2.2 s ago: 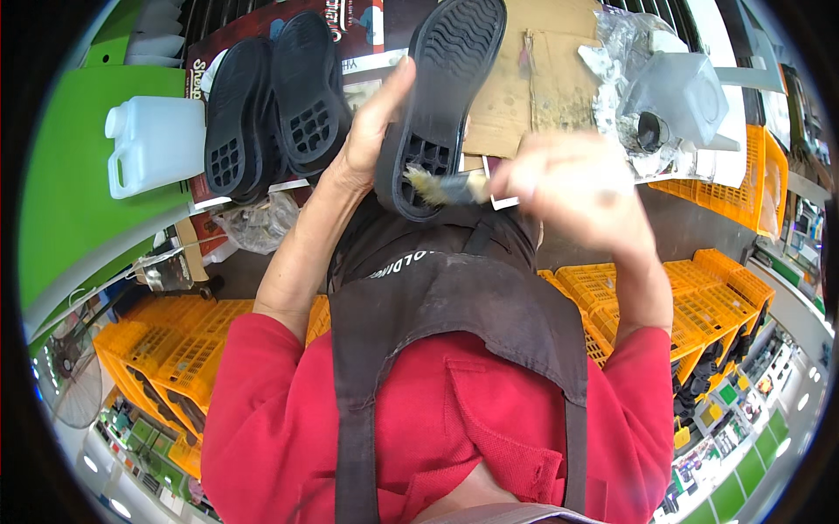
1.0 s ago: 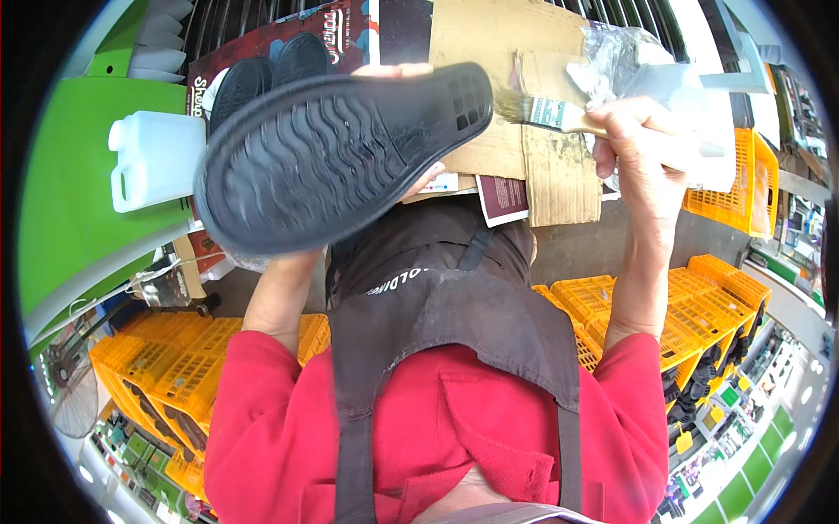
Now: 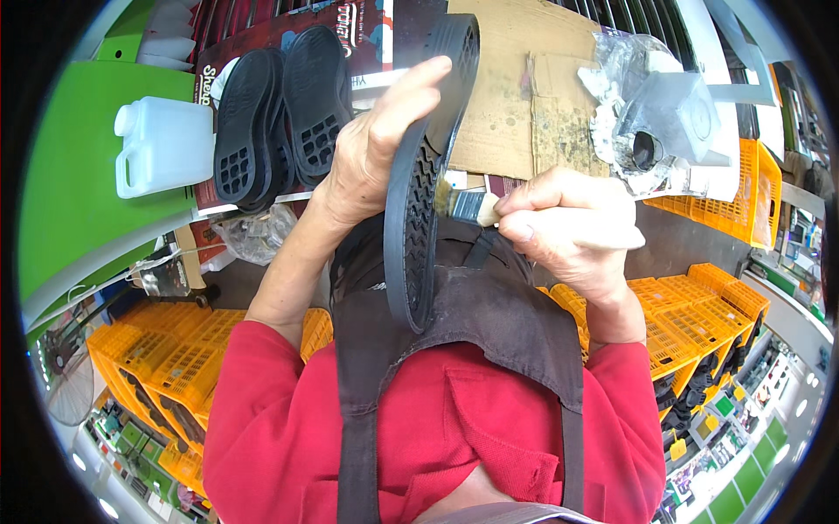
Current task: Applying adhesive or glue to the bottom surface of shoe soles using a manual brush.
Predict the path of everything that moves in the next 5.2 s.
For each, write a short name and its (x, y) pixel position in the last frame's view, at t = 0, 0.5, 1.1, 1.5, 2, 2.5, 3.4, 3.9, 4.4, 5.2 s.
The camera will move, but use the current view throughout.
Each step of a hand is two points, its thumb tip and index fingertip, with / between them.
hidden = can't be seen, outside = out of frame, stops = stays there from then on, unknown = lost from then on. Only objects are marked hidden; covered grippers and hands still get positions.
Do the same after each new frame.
wooden-handled glue brush: (518, 216) (603, 141) (627, 151) (621, 160) (602, 157) (670, 177) (677, 184) (659, 204) (653, 195) (673, 187)
black rubber shoe sole: (427, 170) (379, 56) hidden hidden hidden hidden hidden hidden hidden hidden
black rubber shoe sole: (317, 103) (317, 103) (317, 103) (317, 103) (317, 103) (306, 90) (305, 107) (289, 103) (357, 82) (496, 113)
left hand: (438, 133)/(430, 97) (400, 101)/(387, 47) unknown
right hand: (492, 234)/(499, 221) (650, 111)/(613, 123) (659, 140)/(638, 144) (658, 148)/(632, 152) (637, 146)/(610, 147) (684, 170)/(666, 171) (691, 177)/(676, 177) (669, 202)/(659, 199) (644, 205)/(648, 191) (698, 210)/(687, 191)

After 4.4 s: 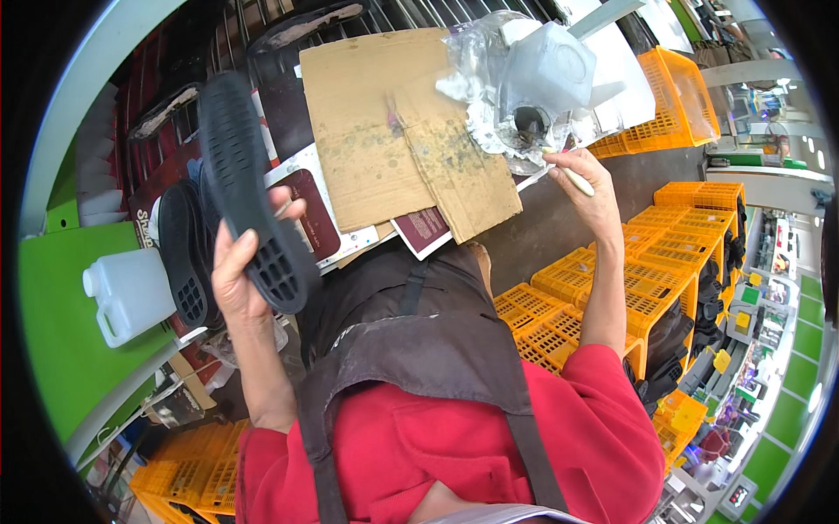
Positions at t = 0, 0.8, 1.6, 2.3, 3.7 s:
wooden-handled glue brush: (554, 160) (560, 145) (464, 179) (447, 179) (369, 220)
black rubber shoe sole: (249, 194) (363, 169) (317, 191) (319, 211) (317, 210)
left hand: (251, 233)/(258, 187) (315, 176)/(371, 155) (391, 193)/(345, 130) (399, 200)/(362, 138) (366, 215)/(342, 140)
right hand: (551, 173)/(548, 158) (594, 153)/(577, 140) (474, 221)/(482, 173) (435, 213)/(456, 174) (356, 257)/(369, 211)

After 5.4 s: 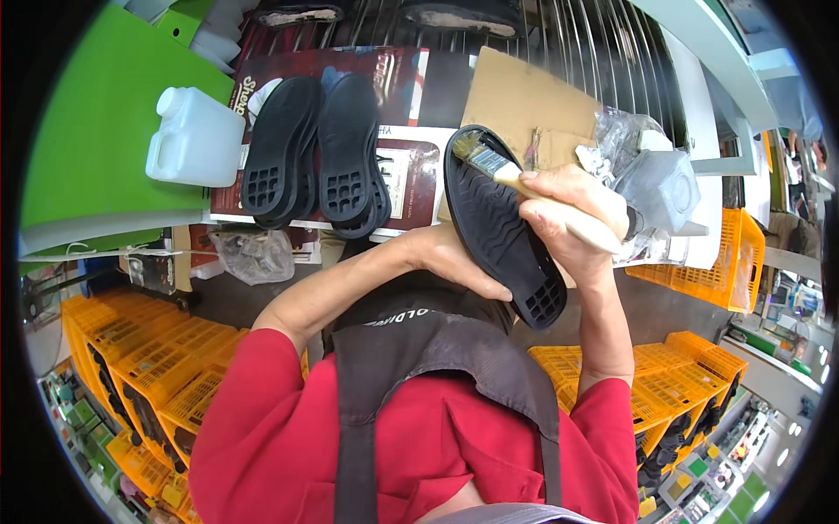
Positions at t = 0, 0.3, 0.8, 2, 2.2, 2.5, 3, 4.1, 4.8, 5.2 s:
wooden-handled glue brush: (527, 186) (536, 153) (537, 136) (513, 181) (505, 188) (495, 199) (474, 218) (455, 250) (453, 230) (452, 237)
black rubber shoe sole: (502, 229) (498, 223) (479, 210) (442, 204) (440, 202) (440, 197) (434, 182) (455, 204) (451, 234) (455, 247)
left hand: (504, 300)/(527, 270) (482, 282)/(513, 255) (457, 226)/(507, 221) (413, 154)/(478, 199) (412, 150)/(477, 195) (413, 147)/(475, 180) (406, 135)/(462, 155) (447, 169)/(467, 187) (459, 215)/(467, 232) (462, 220)/(471, 249)
right hand: (515, 210)/(527, 181) (524, 168)/(531, 157) (527, 139)/(529, 129) (499, 192)/(505, 181) (492, 200)/(497, 190) (482, 217)/(487, 205) (458, 240)/(467, 215) (453, 284)/(453, 241) (468, 251)/(452, 231) (476, 243)/(461, 240)

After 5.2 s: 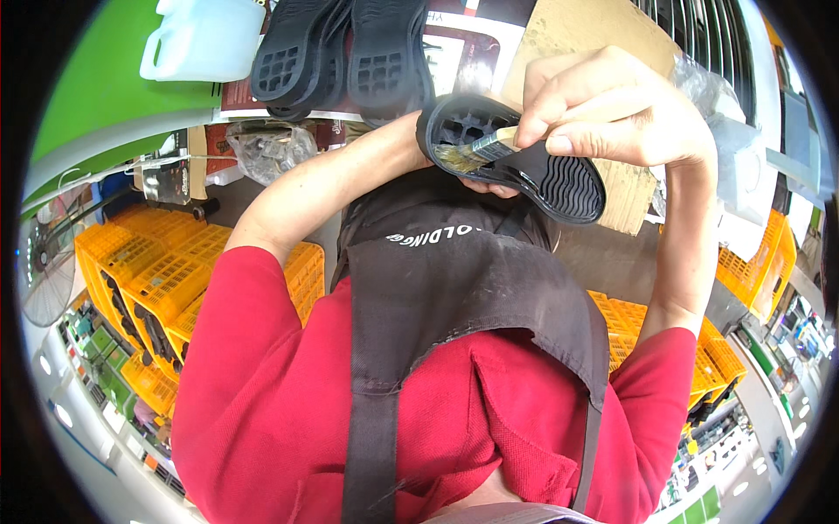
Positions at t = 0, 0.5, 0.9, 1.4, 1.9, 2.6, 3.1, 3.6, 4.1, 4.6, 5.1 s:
wooden-handled glue brush: (524, 136) (597, 168) (640, 179) (694, 170) (606, 138) (527, 96) (584, 71) (627, 64) (607, 79) (545, 158) (624, 104)
black rubber shoe sole: (511, 157) (513, 155) (515, 135) (518, 51) (519, 70) (503, 103) (543, 131) (515, 84) (514, 101) (499, 102) (496, 109)
left hand: (525, 126)/(529, 163) (541, 106)/(534, 170) (524, 83)/(530, 159) (574, 118)/(576, 50) (592, 131)/(589, 42) (575, 177)/(584, 153) (540, 196)/(584, 139) (475, 42)/(539, 71) (478, 53)/(543, 105) (454, 37)/(522, 76) (474, 66)/(521, 103)
right hand: (556, 151)/(536, 144) (611, 188)/(596, 181) (643, 196)/(634, 186) (703, 200)/(703, 158) (597, 140)/(610, 120) (511, 110)/(519, 84) (596, 81)/(581, 75) (621, 93)/(620, 61) (626, 85)/(602, 74) (564, 198)/(536, 173) (612, 108)/(612, 86)

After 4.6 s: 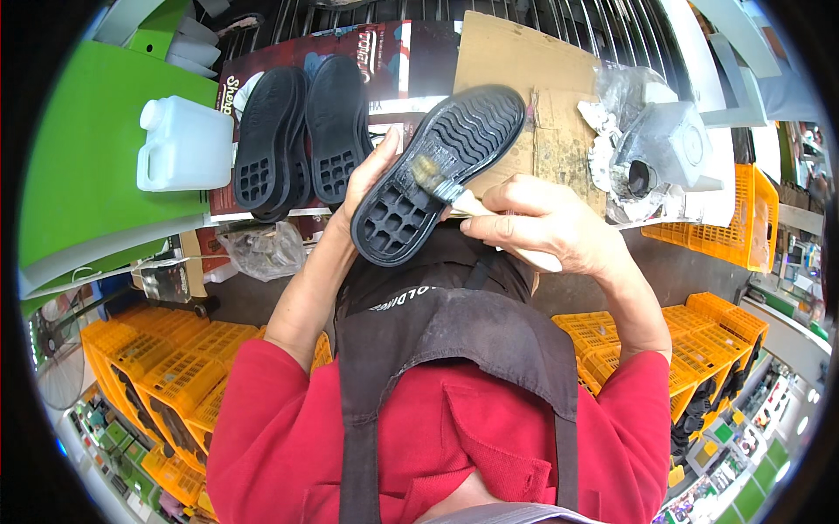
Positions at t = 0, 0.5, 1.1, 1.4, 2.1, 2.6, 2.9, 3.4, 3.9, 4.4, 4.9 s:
wooden-handled glue brush: (480, 214) (541, 139) (540, 106) (461, 223) (495, 175) (465, 257) (515, 148) (474, 218) (498, 159) (556, 140) (533, 141)
black rubber shoe sole: (437, 174) (435, 182) (429, 169) (422, 162) (434, 166) (438, 164) (438, 166) (438, 158) (433, 155) (435, 175) (447, 171)
left hand: (387, 128)/(450, 146) (408, 150)/(455, 170) (394, 143)/(443, 154) (388, 137)/(433, 139) (398, 129)/(453, 147) (412, 123)/(464, 151) (416, 128)/(464, 152) (409, 122)/(457, 146) (394, 121)/(448, 137) (406, 128)/(453, 158) (436, 155)/(464, 143)
right hand: (507, 241)/(474, 229) (533, 147)/(526, 128) (535, 115)/(524, 104) (484, 241)/(456, 227) (513, 209)/(485, 189) (476, 276)/(464, 266) (515, 150)/(503, 152) (497, 224)/(481, 224) (504, 181)/(486, 161) (550, 153)/(532, 136) (515, 127)/(515, 147)

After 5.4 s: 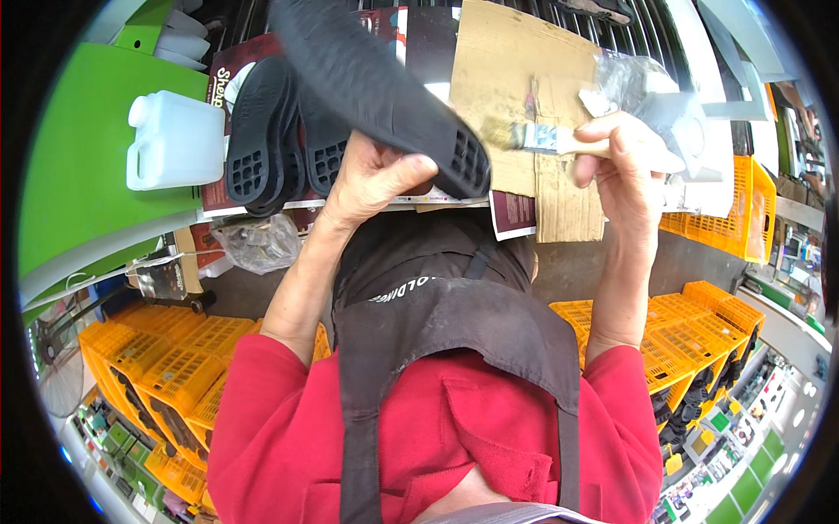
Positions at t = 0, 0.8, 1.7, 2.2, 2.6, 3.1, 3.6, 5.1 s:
wooden-handled glue brush: (577, 141) (454, 196) (538, 131) (572, 146) (576, 144) (529, 152) (567, 122) (613, 177)
black rubber shoe sole: (384, 102) (379, 154) (399, 184) (389, 109) (429, 111) (446, 161) (445, 175) hidden
left hand: (427, 157)/(408, 83) (451, 158)/(416, 84) (458, 160)/(435, 96) (441, 162)/(437, 115) (374, 108)/(445, 118) (381, 110)/(469, 152) (408, 137)/(463, 167) unknown
right hand: (613, 131)/(574, 137) (464, 215)/(452, 201) (520, 122)/(522, 125) (621, 117)/(583, 132) (620, 132)/(583, 134) (539, 186)/(516, 168) (557, 124)/(556, 109) (635, 171)/(620, 173)

